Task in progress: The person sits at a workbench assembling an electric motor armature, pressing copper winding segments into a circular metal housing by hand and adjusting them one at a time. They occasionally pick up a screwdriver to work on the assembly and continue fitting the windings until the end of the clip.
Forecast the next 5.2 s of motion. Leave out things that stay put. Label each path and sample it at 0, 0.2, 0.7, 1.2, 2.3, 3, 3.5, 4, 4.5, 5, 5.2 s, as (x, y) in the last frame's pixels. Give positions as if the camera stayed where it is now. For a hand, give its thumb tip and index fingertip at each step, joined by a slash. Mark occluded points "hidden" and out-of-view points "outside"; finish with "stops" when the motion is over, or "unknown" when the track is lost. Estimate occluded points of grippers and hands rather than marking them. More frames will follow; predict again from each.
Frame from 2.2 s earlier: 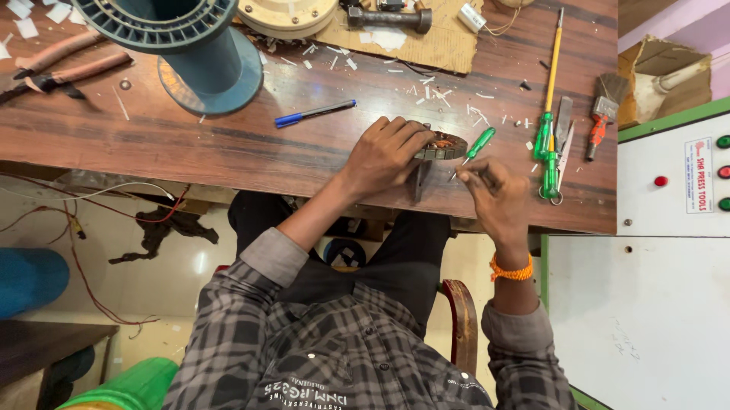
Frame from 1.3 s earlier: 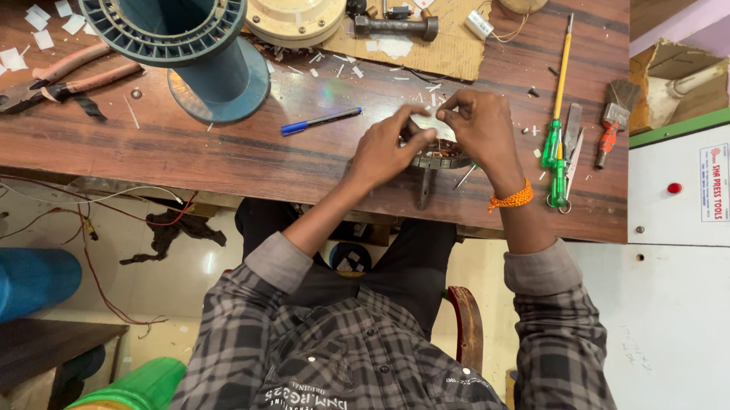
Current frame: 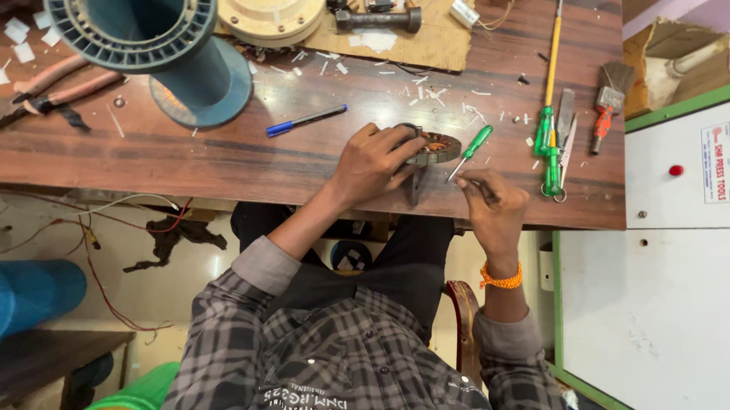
left hand: (414, 169)/(421, 140) (410, 167)/(421, 140) (408, 171)/(419, 143) (425, 137)/(430, 127) (422, 165)/(426, 135) (413, 158)/(423, 134) (427, 126)/(428, 101) (398, 125)/(424, 126) (398, 129)/(423, 131) (423, 172)/(417, 137) (419, 162)/(420, 135)
right hand: (463, 180)/(465, 177) (449, 161)/(451, 156) (430, 115)/(432, 114) (425, 119)/(436, 112) (456, 184)/(457, 181) (440, 106)/(446, 105) (419, 98)/(434, 92) (420, 163)/(431, 155) (430, 168)/(436, 170) (430, 187)/(431, 184) (465, 172)/(467, 169)

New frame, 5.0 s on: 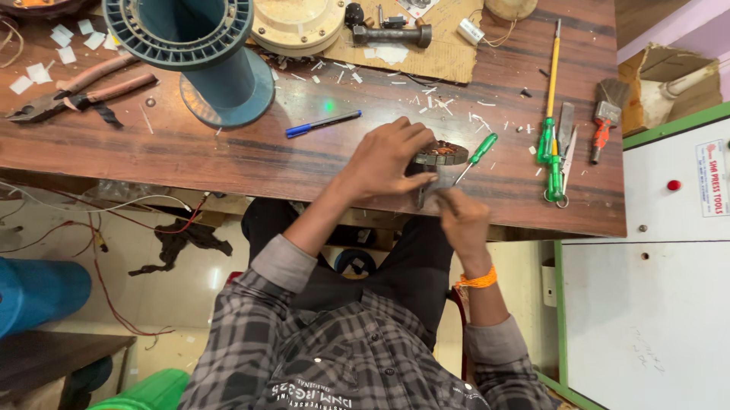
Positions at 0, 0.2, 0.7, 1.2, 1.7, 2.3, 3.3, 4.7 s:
left hand: (430, 179)/(425, 145) (426, 169)/(427, 143) (427, 168)/(424, 145) (428, 170)/(425, 144) (439, 135)/(416, 131) (425, 146)/(435, 138) (426, 165)/(432, 139) (428, 170)/(435, 144)
right hand: (436, 195)/(437, 192) (470, 180)/(472, 178) (450, 148)/(455, 143) (453, 139)/(457, 137) (429, 117)/(445, 110) (430, 174)/(434, 166) (458, 131)/(464, 131) (460, 198)/(460, 191)

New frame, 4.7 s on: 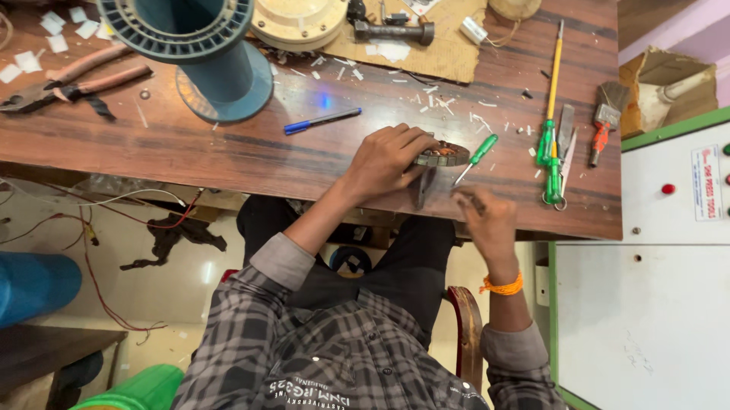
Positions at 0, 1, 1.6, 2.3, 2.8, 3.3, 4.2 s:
left hand: (427, 170)/(435, 144) (439, 141)/(429, 110) (432, 147)/(443, 138) (424, 168)/(435, 143) (441, 137)/(426, 118) (434, 150)/(444, 141) (423, 170)/(437, 143)
right hand: (458, 198)/(458, 191) (438, 120)/(443, 114) (427, 179)/(435, 173) (470, 161)/(475, 161) (438, 120)/(454, 113) (435, 175)/(445, 166) (462, 152)/(466, 150)

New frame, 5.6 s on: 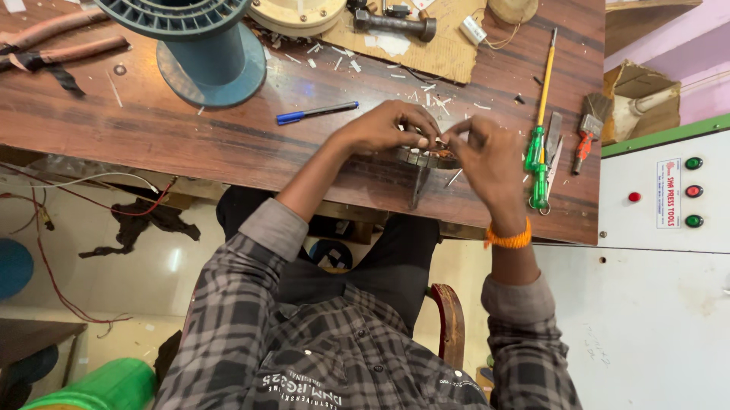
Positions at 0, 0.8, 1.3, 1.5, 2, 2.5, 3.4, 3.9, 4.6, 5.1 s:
left hand: (428, 148)/(437, 141) (420, 172)/(433, 144) (426, 169)/(435, 144) (431, 129)/(426, 126) (425, 150)/(439, 140) (425, 176)/(427, 146) (415, 170)/(429, 143) (420, 168)/(429, 142) (439, 144)/(440, 137) (424, 167)/(427, 148)
right hand: (448, 137)/(455, 133) (471, 184)/(474, 186) (450, 117)/(461, 116) (434, 117)/(451, 116) (427, 160)/(439, 155) (439, 198)/(439, 194) (452, 153)/(458, 154) (451, 128)/(457, 127) (438, 133)/(447, 133) (415, 196)/(422, 193)

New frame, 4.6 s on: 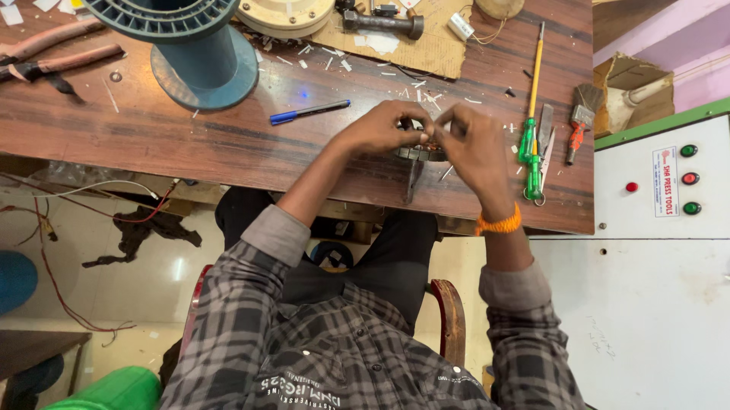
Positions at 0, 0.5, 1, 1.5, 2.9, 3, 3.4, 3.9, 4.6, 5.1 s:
round metal motor armature with copper windings: (424, 149) (427, 149) (426, 153) (426, 153) (427, 151) (427, 152) (418, 147) (398, 147) (403, 141) (407, 145)
left hand: (433, 140)/(433, 133) (418, 163)/(421, 144) (412, 168)/(422, 138) (413, 169)/(423, 139) (420, 147)/(431, 137) (418, 147)/(429, 141) (410, 144)/(421, 136) (377, 137)/(383, 134) (387, 172)/(403, 136) (388, 156)/(408, 134)
right hand: (431, 129)/(440, 129) (411, 193)/(418, 190) (455, 163)/(457, 161) (451, 156)/(460, 156) (420, 172)/(427, 169) (422, 173)/(426, 167) (417, 173)/(416, 167) (387, 196)/(388, 195) (386, 186)/(392, 187) (427, 184)/(426, 179)

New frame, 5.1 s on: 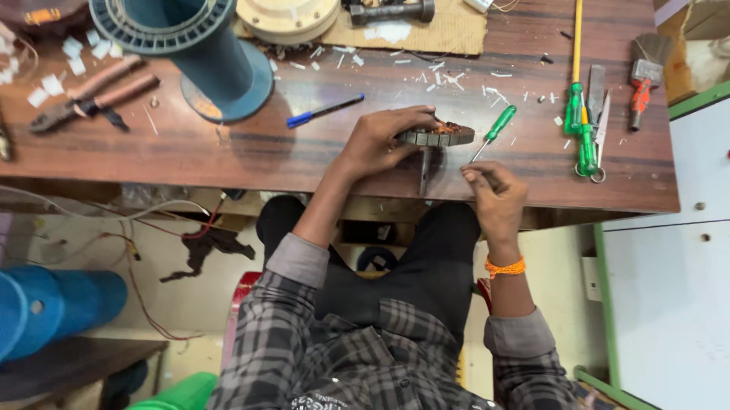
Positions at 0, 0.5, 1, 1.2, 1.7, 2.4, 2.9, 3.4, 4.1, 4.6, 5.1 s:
round metal motor armature with copper windings: (436, 134) (444, 126) (442, 146) (436, 130) (429, 148) (435, 143) (434, 144) (435, 147) stops
left hand: (418, 149)/(434, 122) (441, 139)/(445, 113) (432, 159)/(440, 135) (429, 145)/(433, 118) (432, 143)/(418, 94) (424, 144)/(436, 130) (428, 169)/(429, 136) (432, 167)/(430, 138) (434, 140)/(441, 132) (436, 138)/(446, 130) (432, 162)/(432, 135)
right hand: (464, 174)/(463, 169) (472, 117)/(472, 116) (447, 106)/(453, 103) (450, 90)/(455, 90) (424, 112)/(439, 106) (424, 184)/(432, 186) (462, 189)/(462, 185) (451, 130)/(454, 130) (434, 150)/(447, 143) (435, 172)/(439, 170) (478, 183)/(481, 183)

